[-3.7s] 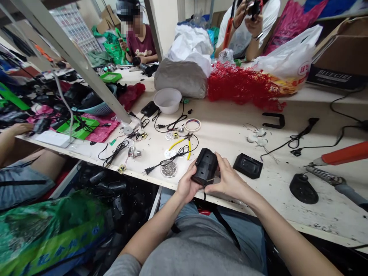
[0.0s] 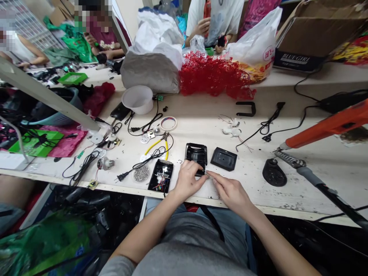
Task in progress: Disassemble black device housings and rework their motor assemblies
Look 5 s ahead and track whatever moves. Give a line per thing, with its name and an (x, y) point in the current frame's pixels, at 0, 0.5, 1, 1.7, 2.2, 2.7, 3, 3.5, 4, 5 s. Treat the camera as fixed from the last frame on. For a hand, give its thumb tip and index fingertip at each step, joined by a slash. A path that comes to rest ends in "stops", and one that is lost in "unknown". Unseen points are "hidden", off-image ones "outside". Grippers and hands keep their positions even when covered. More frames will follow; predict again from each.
empty black housing half: (196, 157) (197, 157) (196, 157) (195, 156) (186, 151) (183, 156) (188, 158) (195, 160) (189, 168) (189, 168)
thin metal tool with blue band: (207, 174) (205, 172) (203, 171) (209, 171) (210, 167) (201, 167) (223, 173) (223, 176) (246, 205) (229, 179)
left hand: (207, 174)/(203, 172) (206, 174)/(203, 172) (206, 174)/(204, 173) (207, 174)/(202, 170) (182, 154)/(179, 154) (181, 159)/(178, 158) (198, 169)/(194, 165) (207, 182)/(202, 173) (137, 168)/(135, 167) (171, 188)/(158, 167)
right hand: (216, 180)/(205, 171) (216, 181)/(205, 171) (214, 180)/(203, 172) (218, 174)/(211, 171) (212, 170)/(209, 169) (205, 167)/(207, 167) (223, 174)/(223, 177) (222, 185)/(223, 187) (243, 209)/(244, 211) (232, 179)/(234, 179)

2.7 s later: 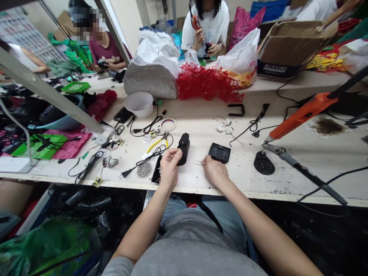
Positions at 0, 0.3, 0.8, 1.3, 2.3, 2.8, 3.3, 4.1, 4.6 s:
black housing half with motor and circuit board: (157, 170) (157, 170) (157, 170) (157, 170) (167, 171) (177, 171) (176, 165) (172, 163) (177, 168)
empty black housing half: (183, 149) (188, 152) (194, 154) (188, 156) stops
thin metal tool with blue band: (200, 162) (219, 165) (219, 168) (241, 191) (225, 170) (230, 171) stops
black power cord with plug: hidden hidden hidden (158, 199) (158, 199) (158, 199) (182, 194) (208, 195) (198, 180)
left hand: (181, 150)/(179, 151) (197, 160)/(193, 158) (205, 173)/(201, 165) (142, 159)/(141, 159) (172, 180)/(160, 162) (185, 180)/(171, 162) (185, 170)/(169, 157) (182, 168)/(170, 157) (185, 178)/(172, 159)
right hand: (203, 161)/(205, 162) (219, 167)/(220, 170) (219, 176)/(220, 179) (238, 195)/(240, 198) (227, 169)/(230, 171) (191, 172)/(190, 175) (187, 206)/(185, 194) (216, 207)/(216, 193) (201, 168)/(199, 168)

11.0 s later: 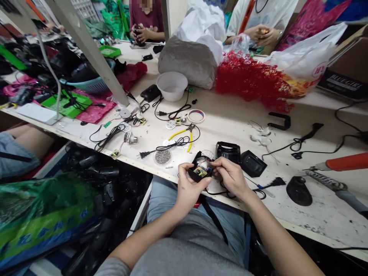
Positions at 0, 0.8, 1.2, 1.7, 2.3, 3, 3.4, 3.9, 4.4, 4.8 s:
left hand: (210, 177)/(192, 167) (199, 160)/(191, 159) (199, 161)/(190, 160) (186, 163)/(183, 153) (195, 179)/(199, 175) (202, 179)/(206, 170) (205, 179)/(208, 172) (207, 178)/(208, 176) (207, 179)/(206, 181) (208, 179)/(205, 181)
right hand: (219, 165)/(211, 167) (211, 168)/(207, 173) (210, 167)/(208, 176) (222, 170)/(217, 164) (207, 188)/(206, 194) (217, 174)/(213, 175) (215, 169)/(212, 172) (215, 172)/(212, 174) (211, 171)/(208, 175) (215, 170)/(210, 173)

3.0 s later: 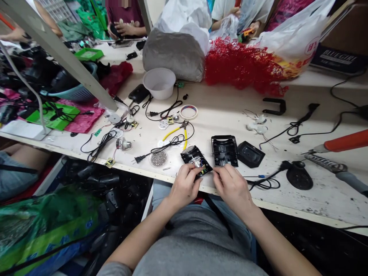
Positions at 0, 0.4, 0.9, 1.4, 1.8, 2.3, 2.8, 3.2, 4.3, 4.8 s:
left hand: (200, 178)/(204, 168) (203, 177)/(206, 169) (205, 176)/(206, 174) (205, 177)/(204, 179) (206, 177)/(204, 179) (205, 177)/(203, 179) (204, 178)/(204, 179) (197, 176)/(197, 172) (198, 176)/(197, 171) (200, 177)/(199, 170)
right hand: (214, 171)/(211, 172) (213, 165)/(210, 169) (213, 168)/(210, 171) (208, 168)/(206, 172) (213, 167)/(208, 170) (213, 172)/(206, 171) (210, 180)/(204, 171) (207, 173)/(201, 171) (202, 170)/(202, 172) (205, 168)/(200, 170)

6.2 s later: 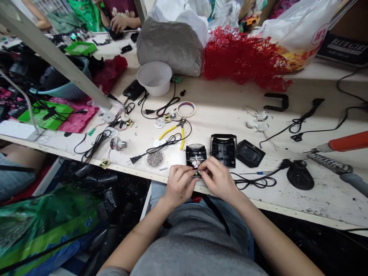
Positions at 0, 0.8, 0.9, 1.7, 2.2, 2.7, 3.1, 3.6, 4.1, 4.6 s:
black housing half with motor and circuit board: (196, 158) (196, 158) (197, 159) (190, 169) (190, 169) (190, 169) (190, 169) (190, 169) (184, 169) (185, 172)
empty black housing half: (223, 150) (223, 150) (223, 151) (247, 205) (229, 195) (228, 193) (227, 197) (201, 157) (199, 160) (197, 159)
left hand: (197, 177)/(197, 173) (196, 175)/(196, 172) (195, 175)/(195, 172) (231, 218)/(230, 200) (219, 190)/(217, 190) (218, 188)/(212, 187) (223, 197)/(221, 194) (185, 184)/(176, 157) (192, 180)/(184, 153) (191, 179)/(186, 154)
right hand: (203, 169)/(200, 172) (230, 155)/(239, 146) (225, 155)/(240, 144) (263, 216)/(256, 194) (252, 195)/(226, 175) (252, 234)/(237, 169) (216, 239)/(230, 170) (198, 176)/(194, 137) (196, 183)/(189, 147) (193, 181)/(186, 148)

